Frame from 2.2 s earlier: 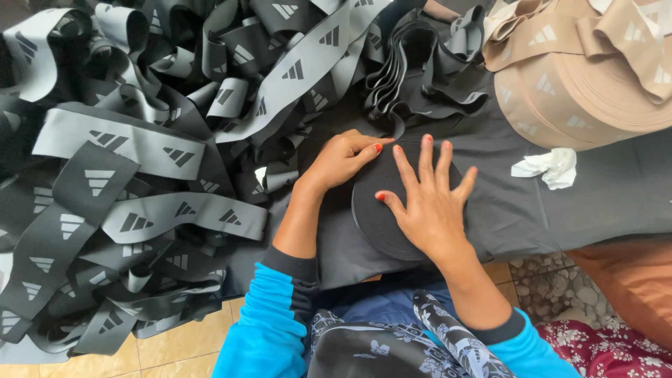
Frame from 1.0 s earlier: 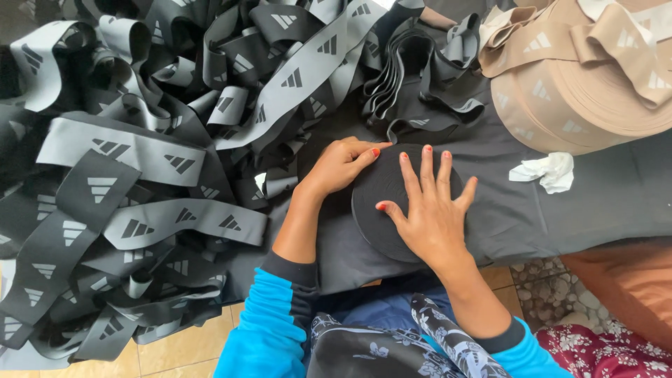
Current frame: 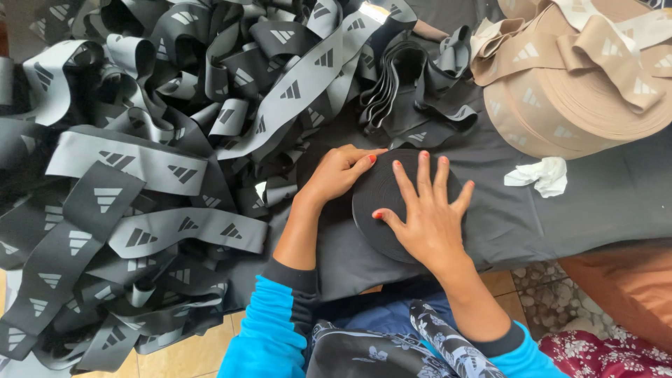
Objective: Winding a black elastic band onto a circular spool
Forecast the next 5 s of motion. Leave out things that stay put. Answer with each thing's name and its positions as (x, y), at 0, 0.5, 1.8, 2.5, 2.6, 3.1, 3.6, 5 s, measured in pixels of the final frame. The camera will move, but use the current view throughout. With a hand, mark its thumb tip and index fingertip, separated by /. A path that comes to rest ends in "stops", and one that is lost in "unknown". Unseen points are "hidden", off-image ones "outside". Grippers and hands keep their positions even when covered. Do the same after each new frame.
right hand: (378, 212)/(397, 164) (381, 230)/(386, 173) (386, 219)/(392, 169) (383, 208)/(404, 164) (381, 210)/(401, 162) (376, 218)/(388, 163) (370, 195)/(388, 148) (372, 201)/(386, 155)

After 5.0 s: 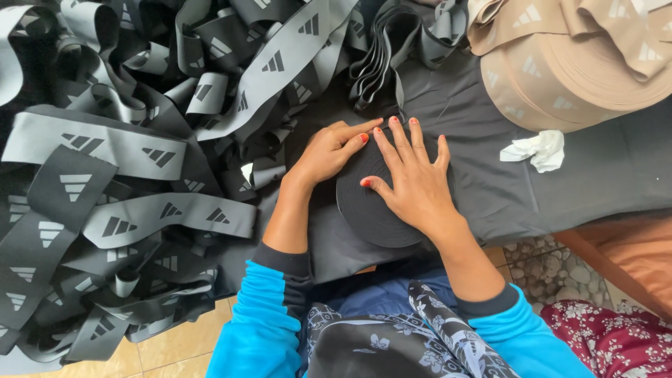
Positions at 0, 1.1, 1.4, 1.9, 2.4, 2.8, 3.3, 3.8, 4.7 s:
left hand: (363, 140)/(377, 122) (365, 140)/(377, 128) (365, 141)/(376, 132) stops
right hand: (365, 180)/(378, 131) (373, 195)/(376, 147) (363, 187)/(377, 130) (356, 177)/(368, 126) (376, 191)/(392, 148) (377, 204)/(374, 158) (359, 173)/(377, 125) (373, 185)/(397, 141) (375, 188)/(401, 141)

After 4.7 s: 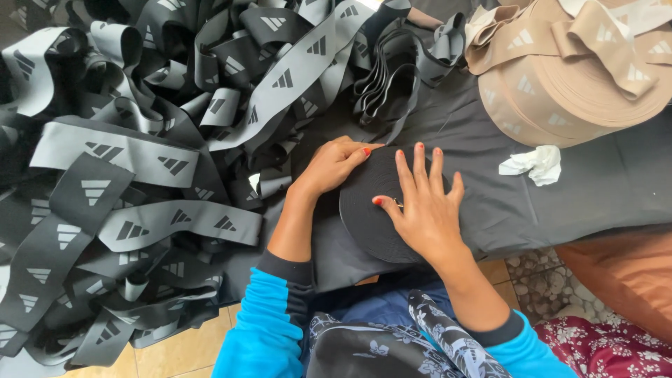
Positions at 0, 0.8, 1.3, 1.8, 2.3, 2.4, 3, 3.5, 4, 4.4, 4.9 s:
right hand: (377, 199)/(402, 154) (363, 190)/(380, 142) (366, 197)/(378, 154) (361, 206)/(374, 154) (372, 201)/(393, 156) (370, 205)/(386, 155) (370, 199)/(388, 150) (372, 210)/(380, 165) (364, 202)/(373, 151) (381, 202)/(397, 159) (377, 206)/(382, 160)

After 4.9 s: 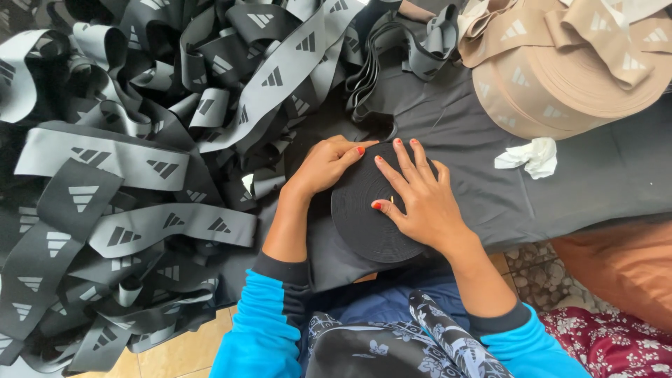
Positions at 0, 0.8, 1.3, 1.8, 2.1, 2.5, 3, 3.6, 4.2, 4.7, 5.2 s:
right hand: (373, 203)/(377, 157) (373, 186)/(388, 146) (358, 195)/(374, 140) (375, 191)/(390, 153) (373, 196)/(378, 154) (370, 190)/(383, 140) (365, 203)/(387, 153) (367, 214)/(369, 157) (383, 202)/(401, 159) (381, 201)/(381, 157) (355, 191)/(366, 143)

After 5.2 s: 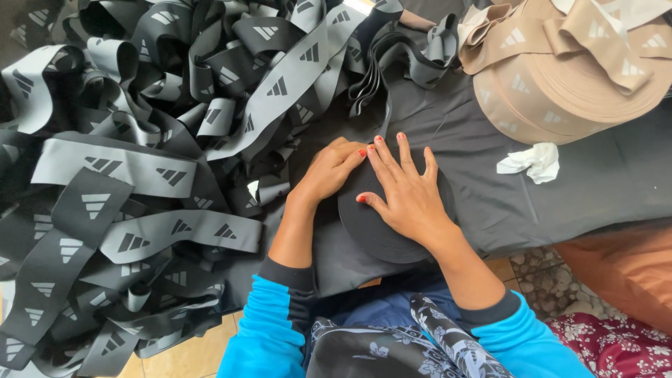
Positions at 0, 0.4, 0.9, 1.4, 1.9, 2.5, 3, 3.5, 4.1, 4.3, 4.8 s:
right hand: (359, 195)/(370, 148) (365, 192)/(379, 144) (372, 204)/(379, 161) (358, 204)/(370, 146) (378, 200)/(407, 155) (374, 212)/(374, 164) (359, 195)/(376, 143) (368, 202)/(390, 149) (356, 201)/(376, 148) (357, 202)/(374, 149) (362, 196)/(370, 149)

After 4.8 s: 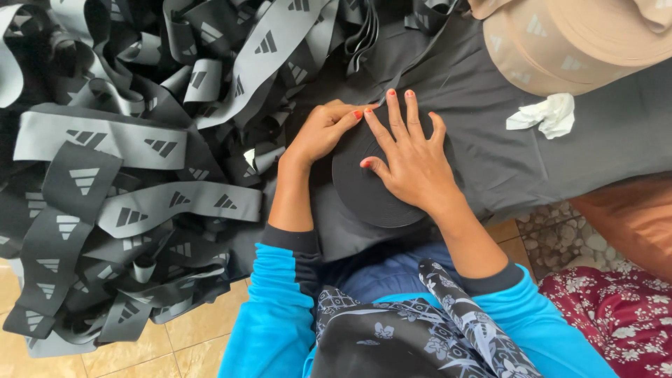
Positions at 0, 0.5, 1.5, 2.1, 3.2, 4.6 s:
right hand: (361, 161)/(368, 110) (360, 164)/(368, 113) (357, 158)/(369, 103) (381, 155)/(403, 110) (369, 167)/(395, 115) (374, 166)/(379, 116)

